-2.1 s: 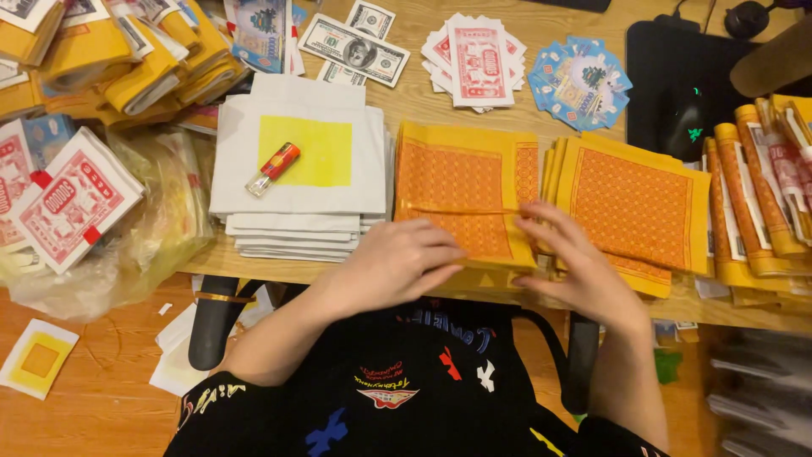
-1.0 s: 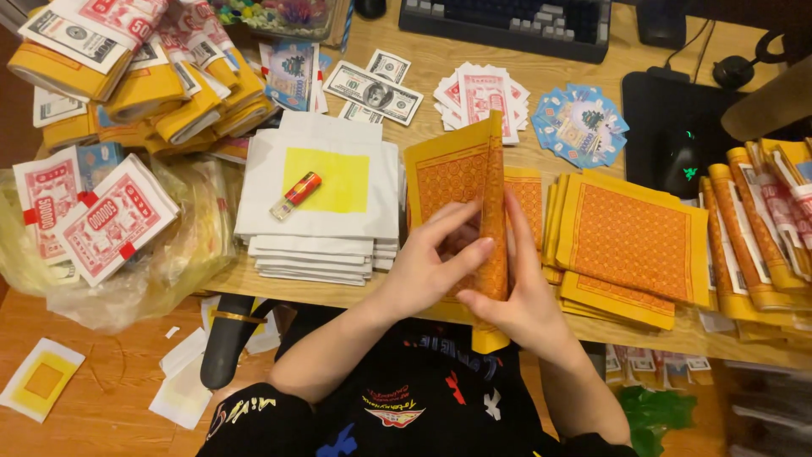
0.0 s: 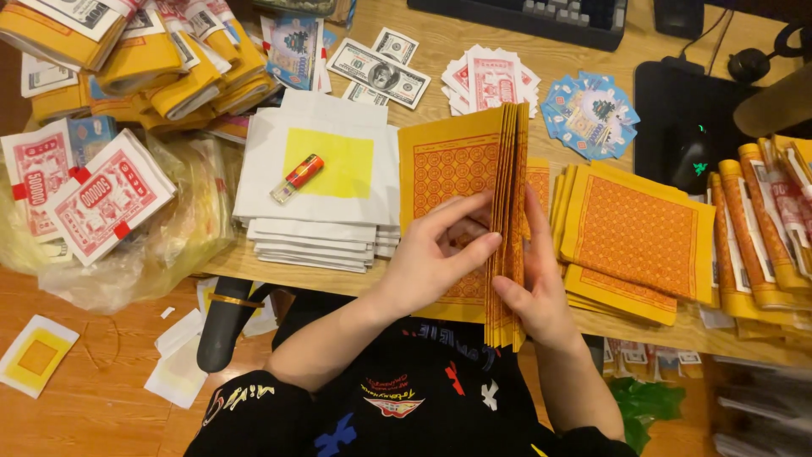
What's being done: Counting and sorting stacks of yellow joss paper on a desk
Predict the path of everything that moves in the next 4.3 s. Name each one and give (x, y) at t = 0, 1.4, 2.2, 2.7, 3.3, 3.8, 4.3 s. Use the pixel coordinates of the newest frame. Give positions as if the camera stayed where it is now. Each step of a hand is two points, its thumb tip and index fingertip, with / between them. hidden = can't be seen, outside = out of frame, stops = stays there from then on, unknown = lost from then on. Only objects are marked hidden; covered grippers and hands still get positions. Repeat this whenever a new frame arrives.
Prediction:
yellow joss paper stack: (482, 209) (474, 212) (471, 209) (429, 199) (527, 181) (507, 290) (686, 234)
yellow joss paper sheets: hidden (519, 219) (568, 232) (658, 241) (645, 225) (645, 225) hidden
left hand: (493, 241)/(490, 195) (487, 236)/(488, 196) (461, 226)/(466, 193) (421, 194)/(428, 154) (499, 261)/(527, 233) (539, 349)/(571, 329) (493, 284)/(508, 253)
right hand: (500, 278)/(537, 189) (497, 272)/(525, 193) (633, 256)/(630, 222) (707, 262)/(701, 248) (721, 254)/(665, 240) (579, 278)/(576, 233) (747, 259)/(772, 227)

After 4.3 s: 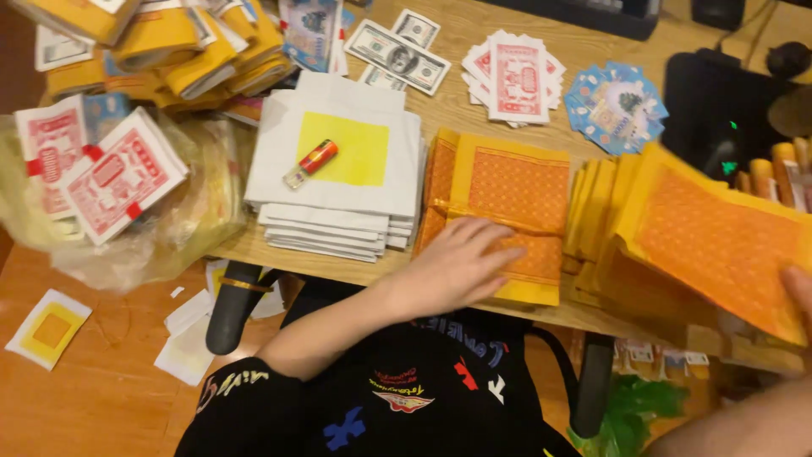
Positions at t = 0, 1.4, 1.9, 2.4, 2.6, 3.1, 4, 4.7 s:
yellow joss paper stack: (717, 244) (649, 235) stops
yellow joss paper stack: (510, 213) (510, 213) (495, 220) (504, 239) (529, 283) (531, 207) (482, 171) (506, 160)
left hand: (507, 284)/(524, 253) (472, 295)/(478, 270) (459, 270)/(475, 259) (461, 282)/(486, 269) (466, 281)/(478, 225) (495, 243)/(486, 183) (505, 257)/(511, 219) (517, 256)/(527, 193)

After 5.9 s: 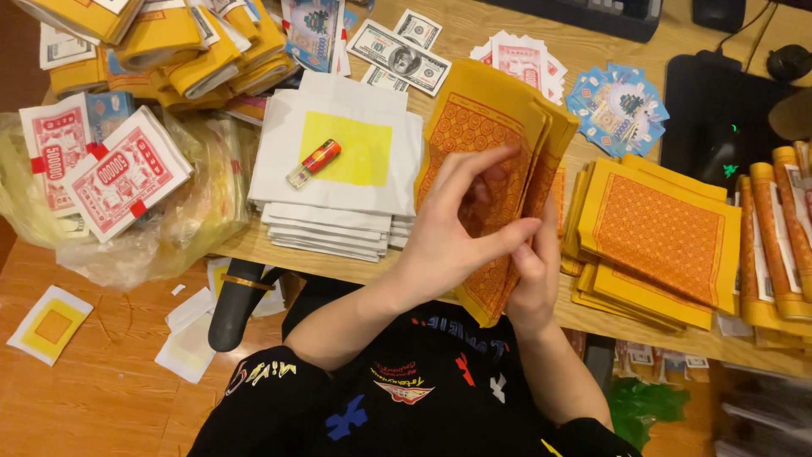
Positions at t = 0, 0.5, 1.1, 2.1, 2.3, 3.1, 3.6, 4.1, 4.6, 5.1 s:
yellow joss paper stack: (492, 171) (485, 175) (490, 186) (495, 214) (494, 213) (506, 197) (389, 167) (552, 205) (685, 218) (675, 237)
yellow joss paper sheets: (546, 171) (537, 177) (528, 186) (528, 187) (528, 186) (631, 227) (669, 240) (684, 218) hidden hidden
left hand: (530, 224)/(514, 150) (519, 217)/(504, 155) (510, 215)/(498, 150) (506, 226)/(503, 160) (506, 226)/(505, 161) (466, 203)/(467, 162) (363, 156)/(356, 112) (512, 275)/(561, 273) (499, 300)/(536, 276) (464, 302)/(479, 238)
right hand: (516, 241)/(536, 177) (518, 240)/(527, 174) (519, 227)/(499, 216) (512, 231)/(504, 222) (514, 231)/(502, 201) (676, 238)/(661, 227) (738, 242)/(742, 232) (689, 267)/(626, 238) (754, 251)/(769, 234) (751, 262)/(766, 251)

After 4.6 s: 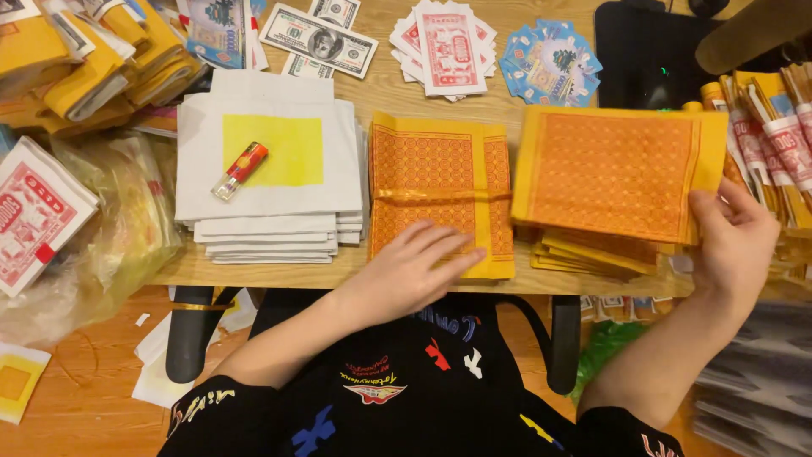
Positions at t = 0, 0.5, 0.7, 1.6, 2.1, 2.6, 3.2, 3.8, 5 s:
yellow joss paper stack: (618, 174) (609, 195) (609, 195) (609, 195) (609, 195) (609, 195) (609, 195) (609, 195) hidden
yellow joss paper stack: (431, 197) (431, 197) (430, 198) (472, 197) (444, 189) (437, 187) (452, 186) (448, 182) (344, 187)
yellow joss paper sheets: hidden hidden hidden hidden hidden hidden hidden (485, 182) (615, 197)
left hand: (455, 283)/(485, 253) (424, 288)/(428, 223) (421, 269)/(426, 240) (419, 258)/(422, 218) (455, 226)/(449, 199) (451, 223)/(448, 179) (472, 219)/(460, 169) (473, 216)/(460, 169) (336, 167)/(332, 137)
right hand: (689, 193)/(701, 174) (687, 204)/(700, 192) (522, 244)/(507, 223) (514, 193)/(527, 179) (432, 260)/(473, 163) (446, 243)/(477, 164) (461, 241)/(492, 173) (459, 239)/(493, 169) (672, 201)/(683, 171)

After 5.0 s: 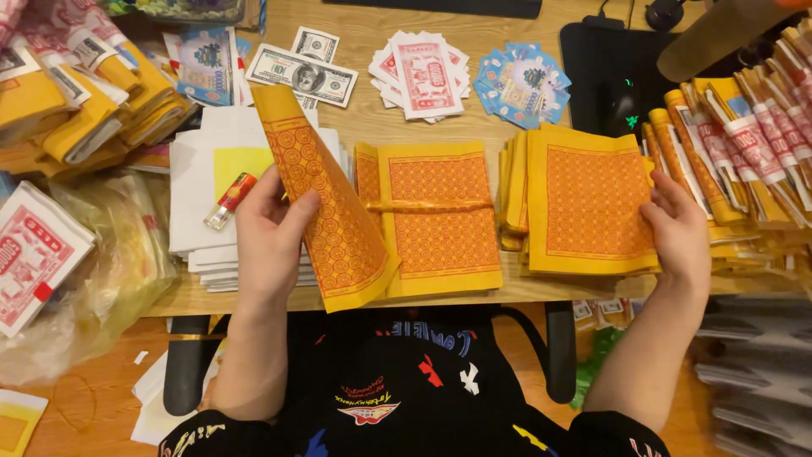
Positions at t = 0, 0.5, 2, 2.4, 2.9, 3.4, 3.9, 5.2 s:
yellow joss paper stack: (327, 209) (425, 202) (579, 194) stops
yellow joss paper stack: (438, 218) (438, 218) (438, 218) (432, 205) (429, 216) (420, 326) (478, 305) (416, 216)
left hand: (317, 191)/(312, 164) (431, 267)/(460, 237) (425, 310)/(403, 233) (400, 258)/(383, 208) (372, 235)/(386, 232) (403, 312)/(411, 267) (382, 260)/(370, 284) (439, 235)/(429, 198)
right hand: (645, 203)/(653, 175) (646, 211)/(603, 188) (472, 288)/(465, 252) (436, 301)/(442, 236) (466, 271)/(454, 249) (502, 271)/(487, 283) (519, 299)/(511, 294) (429, 263)/(475, 171)

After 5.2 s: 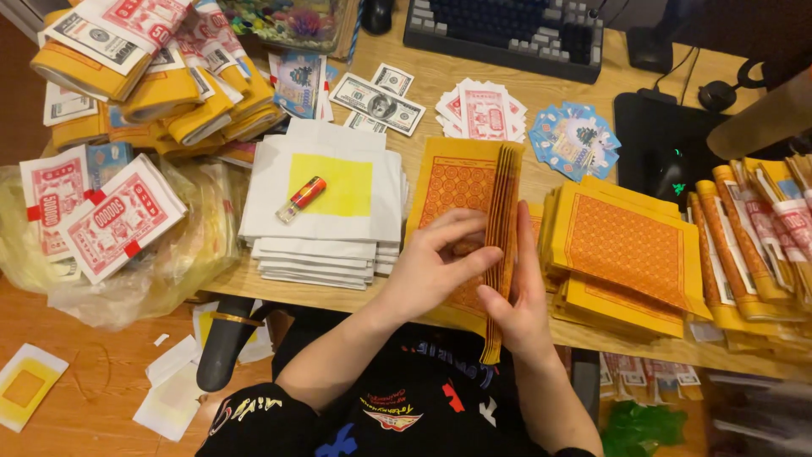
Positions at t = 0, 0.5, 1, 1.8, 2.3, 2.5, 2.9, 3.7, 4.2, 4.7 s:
yellow joss paper stack: (482, 235) (478, 228) (478, 230) (470, 227) (443, 229) (421, 221) (430, 219) (643, 227) (642, 248) (637, 240)
yellow joss paper sheets: hidden hidden hidden (510, 232) (551, 238) (655, 227) (634, 254) hidden hidden hidden
left hand: (496, 257)/(490, 224) (498, 258)/(491, 217) (497, 257)/(492, 220) (489, 253)/(487, 216) (454, 237)/(448, 226) (417, 214)/(420, 208) (430, 217)/(432, 208) (518, 293)/(560, 275) (451, 331)/(474, 291) (462, 300)/(460, 299)
right hand: (480, 283)/(533, 207) (487, 284)/(525, 209) (486, 284)/(525, 209) (489, 282)/(517, 212) (603, 256)/(618, 228) (705, 244)/(702, 223) (689, 252)/(708, 238) (712, 263)/(727, 245) (714, 281)/(724, 272) (554, 307)/(542, 285)

